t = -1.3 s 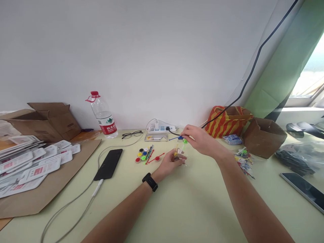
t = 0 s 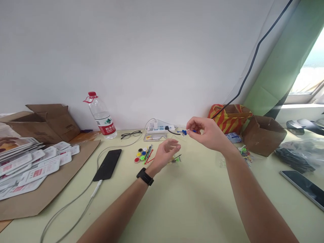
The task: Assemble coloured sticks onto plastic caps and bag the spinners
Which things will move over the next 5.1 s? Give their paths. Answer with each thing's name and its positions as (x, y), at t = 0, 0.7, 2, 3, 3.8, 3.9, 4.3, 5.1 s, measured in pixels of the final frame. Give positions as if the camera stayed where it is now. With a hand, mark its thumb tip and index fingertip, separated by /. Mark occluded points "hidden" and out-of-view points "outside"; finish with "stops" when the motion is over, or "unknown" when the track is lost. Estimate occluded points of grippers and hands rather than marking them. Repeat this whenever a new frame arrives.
clear plastic bag of spinners: (177, 153) (174, 154) (170, 157) (176, 156) (177, 155) (177, 155) (180, 157) (172, 151)
blue spinner: (184, 132) (181, 141) (172, 156) (179, 158) (180, 157) (180, 157) (181, 157) (173, 152)
red spinner: (156, 158) (156, 158) (156, 158) (160, 155) (166, 129) (173, 135) (174, 139) (175, 147)
left hand: (181, 147)/(179, 145) (171, 140)/(174, 140) (167, 146)/(165, 149) (157, 157)/(157, 156) (173, 131)/(168, 131) (181, 138)/(177, 138) (182, 149)/(179, 149) (165, 140)/(164, 142)
right hand: (189, 133)/(189, 133) (182, 138)/(182, 139) (180, 144)/(179, 147) (183, 146)/(183, 151) (183, 144)/(182, 146) (183, 144)/(182, 147) (185, 144)/(183, 147) (183, 142)/(184, 145)

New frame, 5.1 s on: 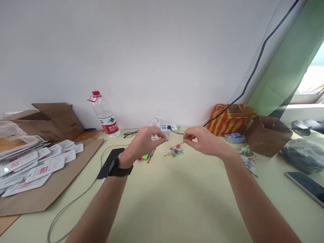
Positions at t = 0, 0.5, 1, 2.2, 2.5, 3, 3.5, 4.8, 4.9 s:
clear plastic bag of spinners: (175, 150) (174, 150) (175, 149) (169, 148) (177, 148) (172, 143) (172, 143) (172, 143) (166, 139)
blue spinner: (176, 151) (175, 152) (177, 151) (168, 150) (176, 150) (171, 146) (171, 146) (171, 146) (165, 145)
red spinner: (178, 146) (176, 147) (179, 145) (171, 146) (180, 145) (175, 142) (176, 141) (177, 143) (170, 143)
left hand: (168, 139)/(167, 141) (166, 140)/(163, 143) (165, 139)/(161, 140) (170, 142)/(167, 117) (172, 140)/(172, 135) (166, 134)/(167, 132) (164, 128)/(165, 132) (167, 132)/(164, 134) (165, 130)/(162, 132)
right hand: (186, 141)/(187, 144) (186, 139)/(184, 142) (187, 137)/(185, 140) (180, 135)/(174, 125) (181, 129)/(179, 118) (180, 132)/(177, 130) (187, 128)/(182, 132) (180, 130)/(179, 129) (178, 135)/(177, 130)

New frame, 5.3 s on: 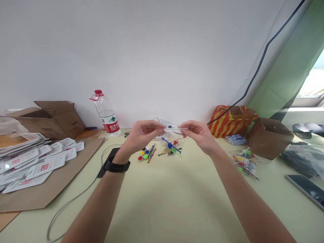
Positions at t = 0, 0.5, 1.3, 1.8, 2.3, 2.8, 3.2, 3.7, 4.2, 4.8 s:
clear plastic bag of spinners: (171, 142) (169, 140) (172, 140) (171, 149) (188, 142) (212, 145) stops
blue spinner: (170, 145) (167, 143) (171, 142) (171, 149) (189, 145) hidden hidden hidden hidden hidden
red spinner: (175, 142) (173, 141) (176, 138) (177, 147) (193, 141) hidden hidden hidden hidden hidden
black cap: hidden hidden hidden hidden (143, 149) (143, 149) (150, 147) (157, 146) (161, 147) (161, 147)
white cap: hidden hidden hidden hidden hidden (147, 148) (153, 150) (161, 152) (169, 154) (169, 155)
blue stick: (151, 154) (151, 154) (151, 154) (151, 154) (151, 154) (151, 154) (161, 161) (172, 169) (180, 175) (188, 173)
red stick: (152, 155) (152, 155) (152, 155) (152, 155) (152, 155) (152, 155) (151, 155) (168, 168) (179, 181) (187, 180)
green stick: (149, 156) (149, 156) (149, 156) (149, 156) (149, 156) (149, 156) (157, 161) (165, 168) (174, 174) (179, 178)
black stick: (151, 150) (151, 150) (151, 150) (151, 150) (151, 150) (151, 150) (157, 155) (166, 162) (176, 170) (185, 165)
left hand: (165, 131)/(166, 130) (166, 132)/(166, 127) (168, 131)/(169, 125) (170, 135)/(172, 137) (158, 138)/(153, 141) (150, 143)/(149, 145) (151, 151)/(150, 148) (171, 159)/(173, 151) (168, 164)/(171, 158) (165, 166)/(169, 164)
right hand: (182, 131)/(179, 130) (179, 132)/(176, 126) (181, 131)/(178, 126) (175, 137)/(176, 143) (193, 133)/(196, 139) (182, 169)/(180, 160) (153, 174)/(151, 155) (169, 151)/(169, 143) (178, 165)/(175, 156) (190, 166)/(180, 160)

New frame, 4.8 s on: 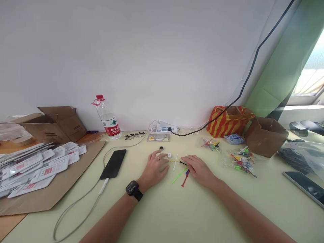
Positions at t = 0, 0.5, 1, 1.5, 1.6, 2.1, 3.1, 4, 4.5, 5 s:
yellow cap: hidden hidden hidden hidden hidden (158, 161) (176, 167) (176, 169) (179, 170) (176, 165)
yellow stick: (173, 162) (175, 162) (176, 162) (183, 159) (187, 157) (190, 157) (174, 168) (175, 169) (179, 173) (177, 168)
left hand: (166, 166)/(169, 164) (169, 164)/(172, 165) (159, 160)/(153, 167) (160, 156)/(158, 161) (160, 157)/(160, 159) (162, 160)/(162, 162) (180, 172)/(179, 166) (177, 172)/(178, 170) (180, 172)/(180, 169) (176, 166)/(176, 162)
right hand: (189, 165)/(180, 160) (183, 167)/(180, 169) (189, 163)/(193, 170) (190, 158)/(194, 166) (192, 156)/(194, 164) (191, 156)/(188, 158) (183, 167)/(181, 170) (184, 169)/(181, 173) (185, 163)/(181, 163) (188, 162)/(185, 163)

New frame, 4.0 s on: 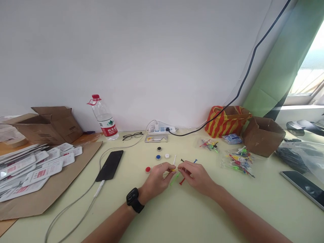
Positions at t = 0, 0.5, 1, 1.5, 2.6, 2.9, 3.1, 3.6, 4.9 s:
yellow stick: (173, 170) (177, 174) (175, 169) (178, 171) (174, 164) (175, 168) (177, 170) (177, 174) (178, 174)
left hand: (175, 173)/(176, 171) (177, 173)/(178, 170) (173, 167)/(173, 163) (176, 171)/(176, 166) (173, 166)/(173, 164) (173, 167)/(173, 164) (175, 170)/(175, 167) (176, 171)/(176, 168) (178, 173)/(177, 171)
right hand: (181, 171)/(179, 174) (182, 164)/(179, 164) (186, 164)/(183, 164) (181, 167)/(184, 167) (184, 162)/(183, 154) (184, 160)/(184, 160) (179, 168)/(182, 164) (184, 166)/(184, 158) (178, 170)/(178, 159)

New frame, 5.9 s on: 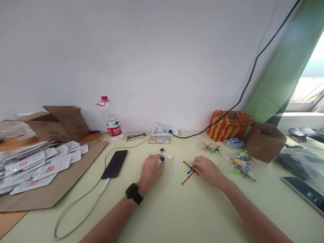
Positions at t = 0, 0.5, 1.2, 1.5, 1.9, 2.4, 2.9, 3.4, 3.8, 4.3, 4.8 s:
blue cap: (163, 159) (176, 168) (172, 161) (177, 167) (177, 169) (176, 169) (178, 168) (178, 167) (178, 167) (181, 170) (178, 166)
blue stick: (191, 170) (190, 163) (180, 164) (180, 168) (175, 170) (174, 171) (179, 170) (178, 168) (179, 168) (181, 170) (179, 166)
black stick: (190, 167) (188, 161) (182, 162) stops
left hand: (163, 161)/(165, 158) (181, 172)/(177, 169) (178, 168)/(174, 158) (183, 173)/(182, 166) (182, 172)/(183, 168) (181, 171)/(182, 169) (179, 169)/(178, 164) (178, 167)/(178, 168) (178, 166)/(178, 168) (181, 174)/(180, 170) (178, 168)/(178, 166)
right hand: (196, 167)/(194, 171) (194, 165)/(193, 169) (185, 164)/(183, 167) (183, 168)/(180, 167) (183, 171)/(179, 169) (185, 169)/(181, 165) (188, 167)/(184, 162) (186, 168)/(189, 151) (187, 165)/(189, 166) (182, 170)/(183, 163) (187, 161)/(191, 151)

